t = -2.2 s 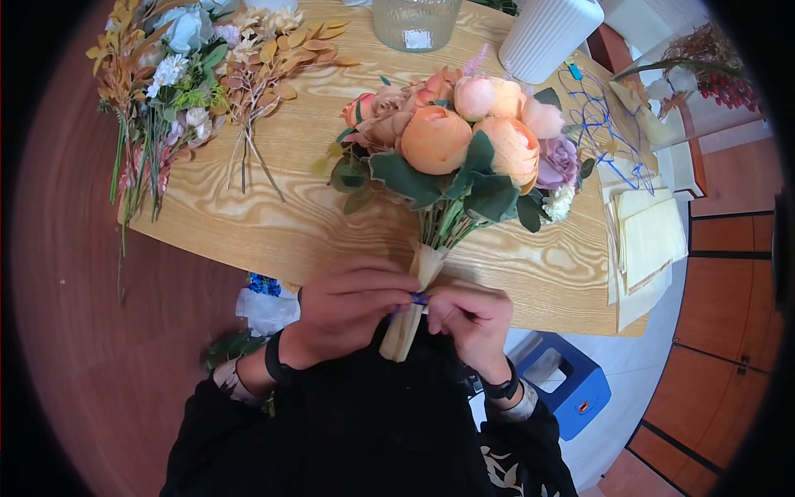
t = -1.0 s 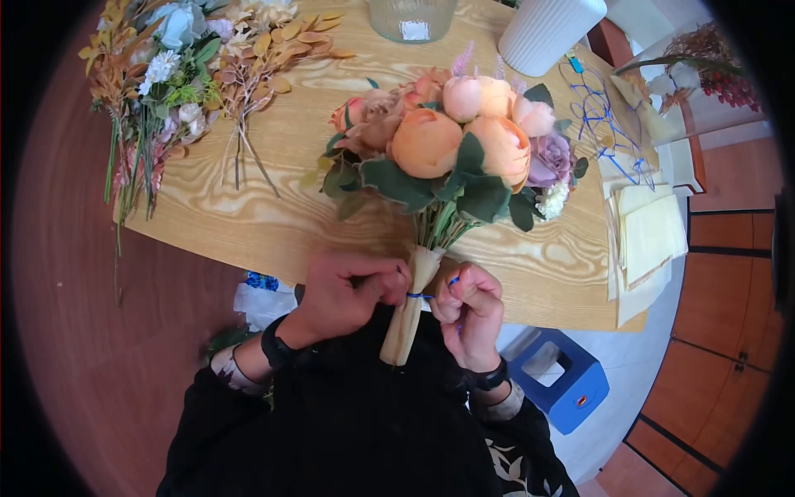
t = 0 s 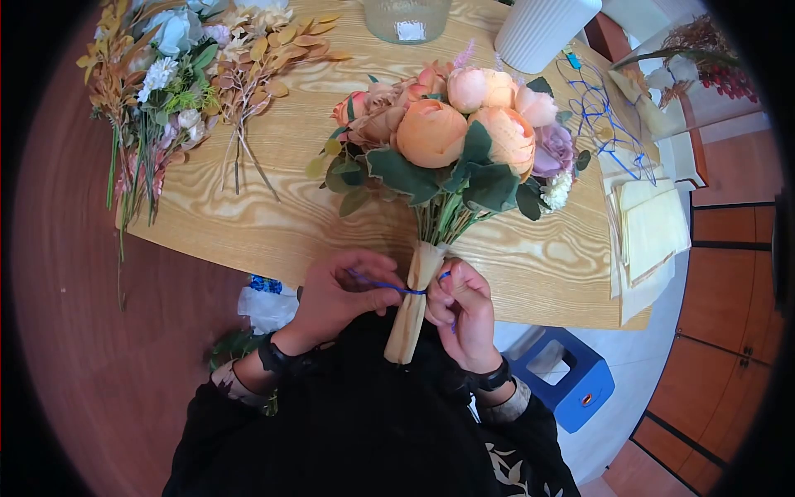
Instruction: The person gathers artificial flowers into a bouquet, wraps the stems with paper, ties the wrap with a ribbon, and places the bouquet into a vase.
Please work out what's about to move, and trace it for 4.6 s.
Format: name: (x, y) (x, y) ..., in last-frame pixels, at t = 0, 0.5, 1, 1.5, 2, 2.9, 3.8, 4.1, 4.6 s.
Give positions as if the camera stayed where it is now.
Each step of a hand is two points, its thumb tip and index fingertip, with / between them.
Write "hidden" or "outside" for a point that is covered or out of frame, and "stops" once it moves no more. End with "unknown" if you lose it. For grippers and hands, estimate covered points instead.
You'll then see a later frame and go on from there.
peach and purple flower bouquet with paper-wrapped stems: (450, 149) (453, 149) (443, 151) (439, 150) (435, 143) (431, 134) (433, 143) (436, 141) (440, 140)
left hand: (395, 295)/(396, 260) (404, 302)/(417, 298) (407, 290)/(412, 290) (411, 301)/(414, 295) (407, 287)/(406, 293) (394, 308)/(403, 297) (391, 302)/(405, 293) (375, 302)/(389, 298) (419, 323)/(432, 278)
right hand: (461, 264)/(448, 288) (459, 265)/(447, 289) (469, 270)/(453, 297) (415, 314)/(425, 303) (424, 293)/(425, 280) (419, 288)/(421, 284) (421, 290)/(420, 286) (448, 281)/(447, 280) (434, 249)/(431, 226)

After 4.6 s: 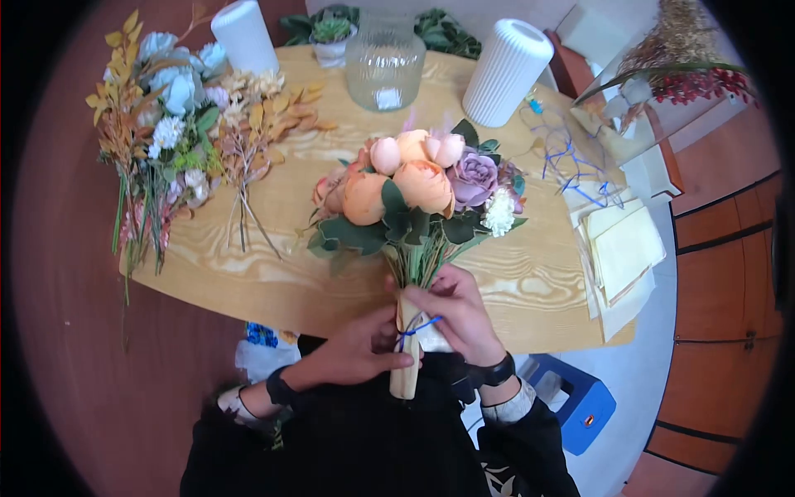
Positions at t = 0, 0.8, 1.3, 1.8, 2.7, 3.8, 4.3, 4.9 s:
peach and purple flower bouquet with paper-wrapped stems: (416, 201) (485, 189) (555, 179) outside (549, 18) outside outside outside
left hand: (410, 358)/(418, 319) (398, 292)/(404, 259) (385, 300)/(386, 294) (378, 294)/(381, 289) (379, 291)/(382, 284) (382, 295)/(385, 288) (382, 295)/(386, 289) (454, 133)/(445, 85)
right hand: (418, 295)/(414, 276) (453, 206)/(465, 179) (520, 223)/(531, 203) (604, 22)/(609, 11) (575, 72)/(568, 56) (625, 14)/(616, 29) (593, 12)/(593, 8) (603, 27)/(591, 24)

